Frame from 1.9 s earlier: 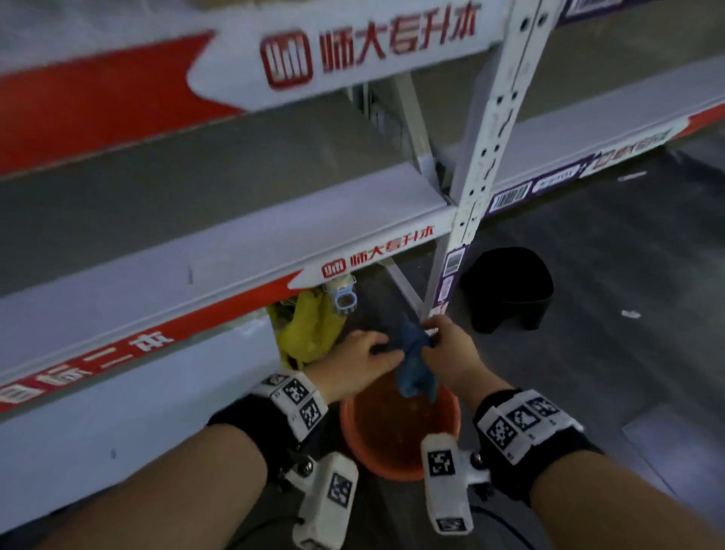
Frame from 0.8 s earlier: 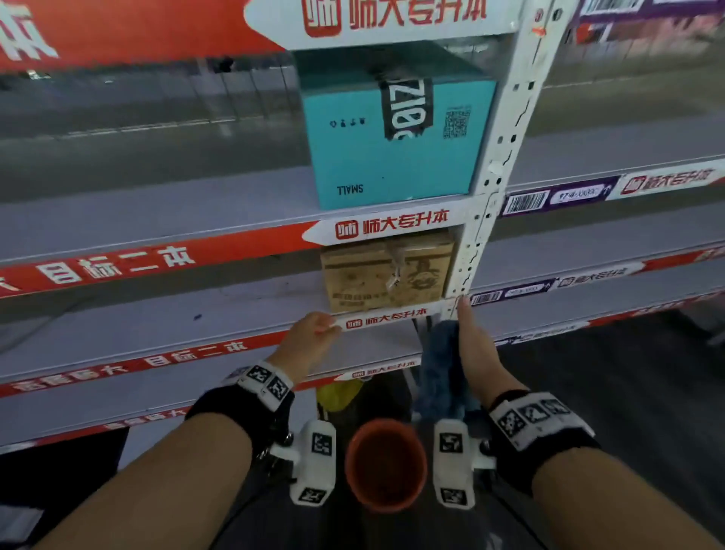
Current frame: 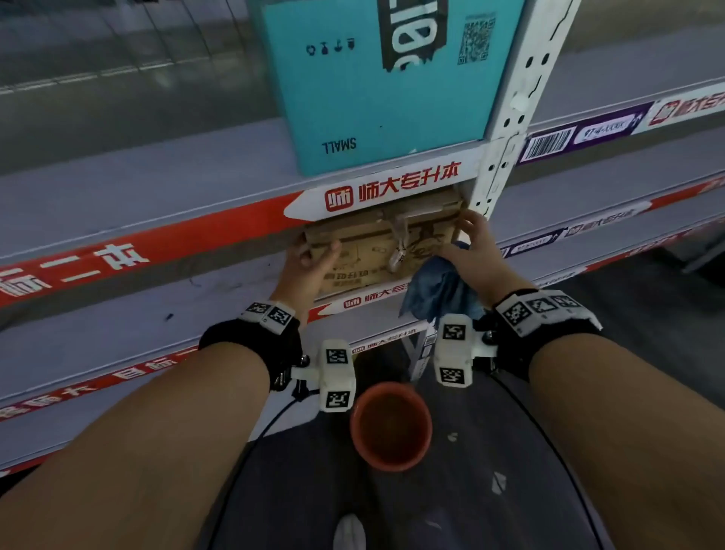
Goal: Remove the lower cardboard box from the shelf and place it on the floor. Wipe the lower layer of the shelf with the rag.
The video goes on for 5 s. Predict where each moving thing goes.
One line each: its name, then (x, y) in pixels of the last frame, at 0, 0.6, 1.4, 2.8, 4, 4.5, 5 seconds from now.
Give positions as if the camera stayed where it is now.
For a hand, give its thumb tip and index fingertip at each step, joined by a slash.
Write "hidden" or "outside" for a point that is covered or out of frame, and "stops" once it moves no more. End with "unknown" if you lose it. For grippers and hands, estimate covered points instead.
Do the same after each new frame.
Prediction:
blue rag: (437, 291) (477, 381) outside (495, 536) (369, 390) (356, 384) (368, 319)
brown cardboard box: (385, 244) (383, 287) (508, 445) (482, 454) (473, 471) stops
left hand: (346, 240)/(324, 230) (331, 322)/(311, 320) (465, 508)/(439, 463) (449, 471)/(439, 450) (335, 353)/(332, 353) (329, 359)/(324, 357) (290, 354)/(281, 338)
right hand: (432, 247)/(456, 217) (468, 311)/(483, 298) (580, 546)/(591, 516) (506, 505)/(521, 499) (377, 372)/(386, 373) (385, 349)/(391, 363) (377, 309)/(379, 300)

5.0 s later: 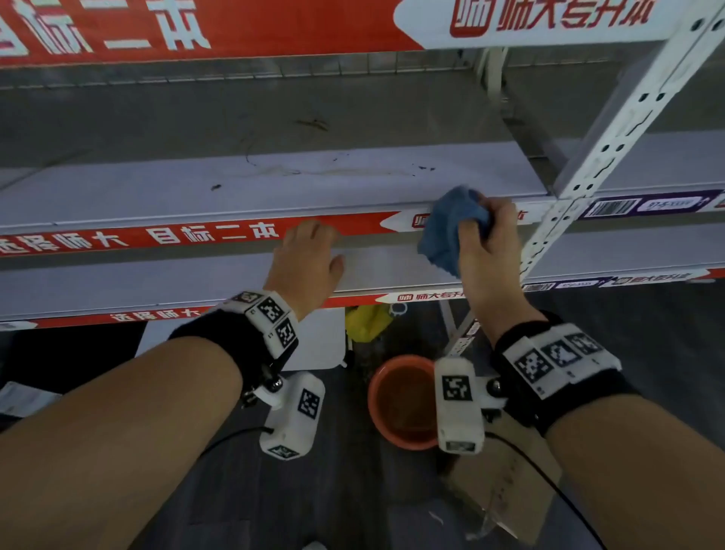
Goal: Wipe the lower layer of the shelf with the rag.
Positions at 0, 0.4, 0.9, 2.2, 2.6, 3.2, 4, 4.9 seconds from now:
blue rag: (451, 227) (400, 219) (405, 197) (495, 184) (439, 177) (387, 172) (382, 166) (353, 157)
left hand: (342, 256)/(334, 237) (325, 223)/(329, 202) (319, 221)/(322, 215) (327, 215)/(321, 212) (330, 220)/(323, 212) (329, 213)/(324, 215) (330, 201)/(317, 215) (322, 202)/(313, 218)
right hand: (468, 215)/(472, 203) (462, 172)/(454, 185) (398, 199)/(414, 182) (443, 197)/(455, 176) (401, 204)/(397, 191) (357, 192)/(361, 165) (357, 197)/(364, 175) (332, 182)/(324, 163)

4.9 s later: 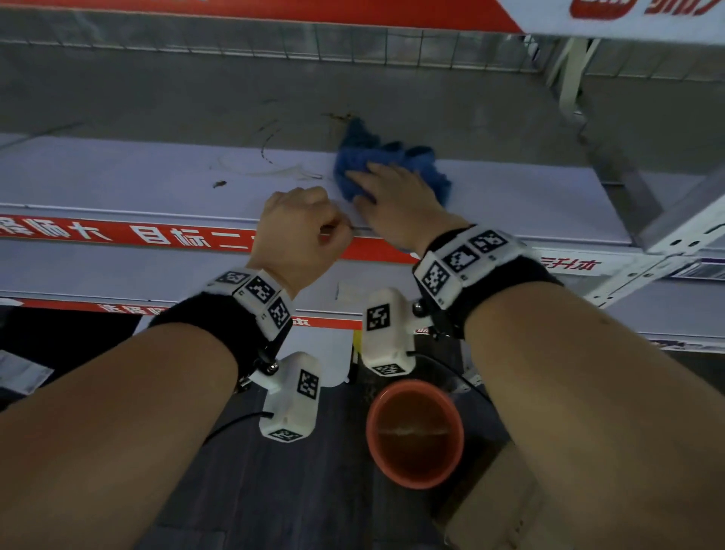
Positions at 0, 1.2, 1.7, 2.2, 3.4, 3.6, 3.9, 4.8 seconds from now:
blue rag: (387, 164) (532, 190) (368, 158) (504, 154) (413, 167) (351, 177) (410, 155) (233, 145)
left hand: (342, 219)/(329, 236) (299, 233)/(298, 212) (262, 201)/(249, 177) (294, 169)/(291, 149) (234, 208)/(236, 189) (241, 201)/(241, 183) (191, 184)/(191, 165) (154, 145)/(151, 131)
right hand: (358, 193)/(352, 167) (491, 200)/(508, 184) (338, 180)/(346, 155) (468, 161)/(495, 151) (378, 183)/(393, 169) (333, 197)/(326, 174) (394, 166)/(423, 143) (215, 174)/(213, 155)

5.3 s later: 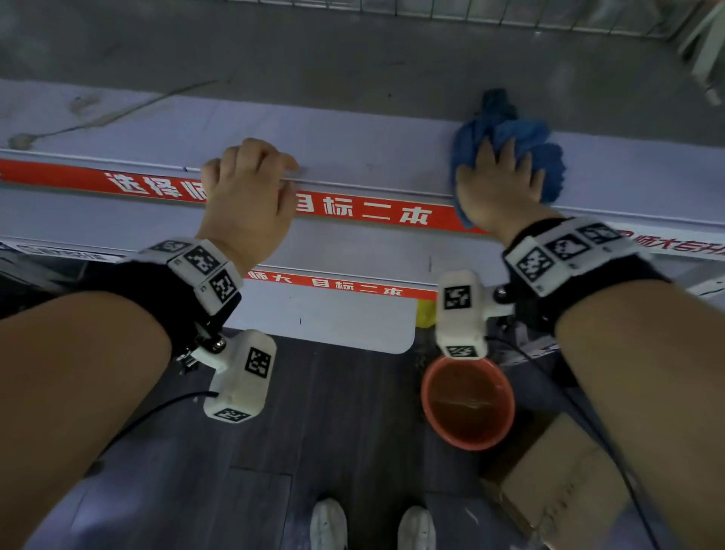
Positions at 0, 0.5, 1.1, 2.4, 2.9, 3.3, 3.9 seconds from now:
blue rag: (505, 147) (319, 156) (591, 162) (477, 133) (468, 87) (464, 61) (353, 65)
left hand: (290, 180)/(289, 164) (257, 148)/(258, 131) (381, 166)/(375, 151) (357, 166)/(350, 149) (349, 114)/(339, 104) (313, 108)/(304, 100) (260, 108)/(254, 105)
right hand: (466, 167)/(485, 138) (348, 167)/(333, 124) (550, 182)/(578, 172) (446, 163)/(462, 130) (439, 109)/(469, 80) (418, 90)/(445, 70) (343, 102)/(345, 81)

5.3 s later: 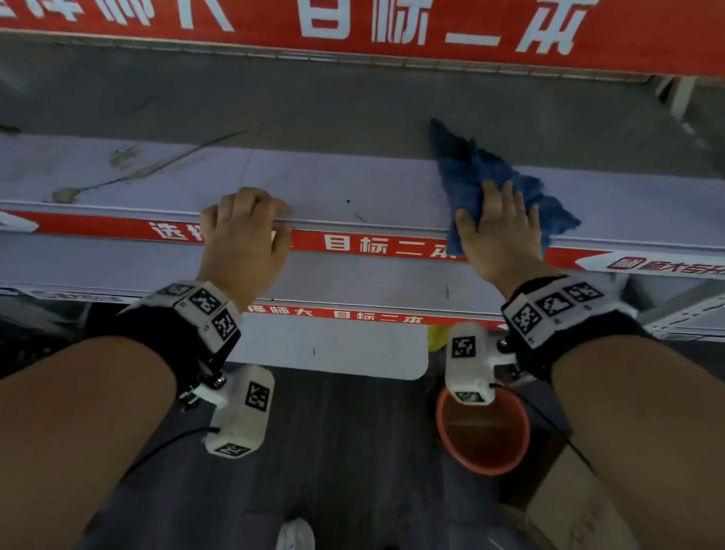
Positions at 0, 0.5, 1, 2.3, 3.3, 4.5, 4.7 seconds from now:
blue rag: (493, 187) (331, 172) (561, 187) (623, 151) (588, 174) (378, 189) (317, 183)
left hand: (286, 223)/(282, 209) (233, 215)/(231, 197) (382, 214)/(376, 197) (556, 169)/(542, 163) (399, 178)/(395, 177) (151, 199)/(156, 193) (141, 227)/(151, 206)
right hand: (460, 211)/(485, 184) (298, 196)/(314, 166) (527, 203)/(554, 182) (573, 159)/(576, 139) (582, 186)/(582, 181) (334, 223)/(356, 196) (266, 209)/(303, 182)

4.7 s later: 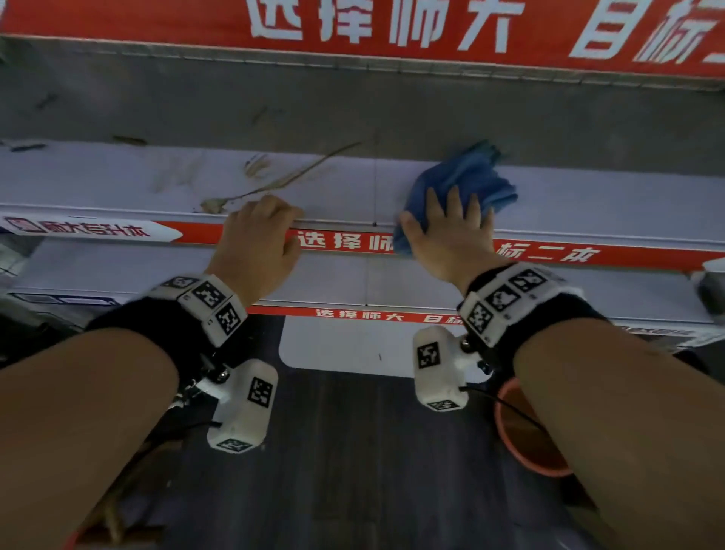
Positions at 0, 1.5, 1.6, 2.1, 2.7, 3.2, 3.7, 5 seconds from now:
blue rag: (459, 191) (436, 190) (435, 191) (336, 186) (388, 182) (428, 177) (399, 134) (373, 164)
left hand: (296, 236)/(297, 215) (296, 223)/(295, 224) (298, 225)/(298, 224) (267, 205)/(267, 224) (251, 208)/(268, 215) (281, 212)/(289, 187) (284, 191)/(280, 157) (275, 175)/(272, 145)
right hand: (410, 216)/(434, 189) (411, 220)/(421, 201) (412, 217)/(420, 196) (304, 213)/(312, 195) (345, 208)/(361, 185) (382, 196)/(414, 172) (368, 154)/(379, 156) (406, 139)/(410, 110)

